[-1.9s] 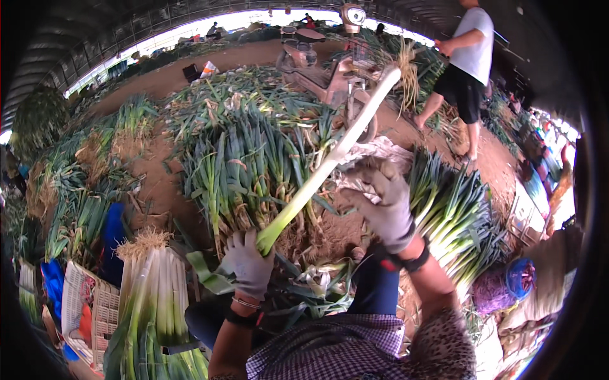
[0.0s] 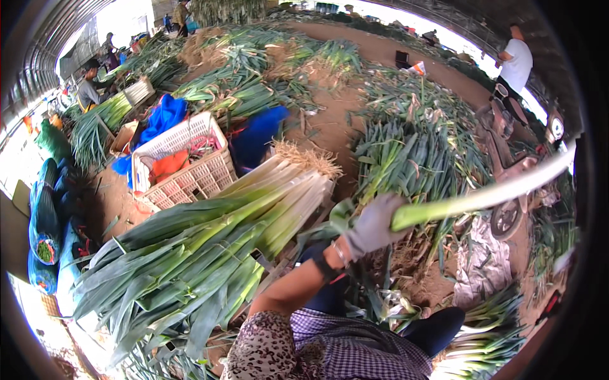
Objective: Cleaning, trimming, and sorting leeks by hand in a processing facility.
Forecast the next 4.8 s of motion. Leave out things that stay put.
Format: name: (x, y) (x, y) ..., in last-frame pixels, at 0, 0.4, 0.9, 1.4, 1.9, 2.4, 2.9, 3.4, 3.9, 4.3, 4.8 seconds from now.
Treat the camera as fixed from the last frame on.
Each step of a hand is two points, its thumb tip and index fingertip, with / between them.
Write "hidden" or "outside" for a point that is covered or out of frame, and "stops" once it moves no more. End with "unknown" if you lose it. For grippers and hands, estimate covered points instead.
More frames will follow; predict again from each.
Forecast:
peeled leek with long white stalk: (452, 206) (230, 17) (127, 113) (162, 182) (174, 180) (215, 212) (226, 194) (222, 205) (199, 210) (188, 212) (195, 210)
left hand: (399, 227)/(398, 203) (256, 19)/(230, 3) (104, 154)/(92, 132) (131, 208)/(121, 184) (144, 196)/(137, 175) (188, 219)/(176, 220) (186, 217)/(176, 218) (194, 217)/(182, 220) (165, 233)/(153, 234) (146, 239)/(142, 251) (135, 249)/(127, 266)

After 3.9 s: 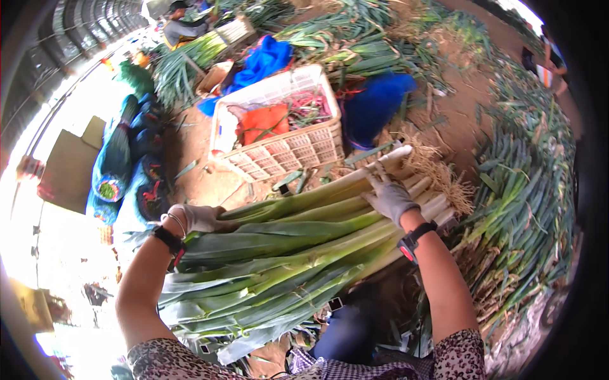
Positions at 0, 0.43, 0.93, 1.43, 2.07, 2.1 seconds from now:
peeled leek with long white stalk: (285, 203) (269, 207) (279, 205) (269, 205) (308, 194) (308, 194)
left hand: (234, 224)/(221, 214) (207, 228)/(203, 232) (195, 226)/(184, 238) (163, 243)/(166, 244) (169, 231)/(163, 232) (168, 232)/(162, 233)

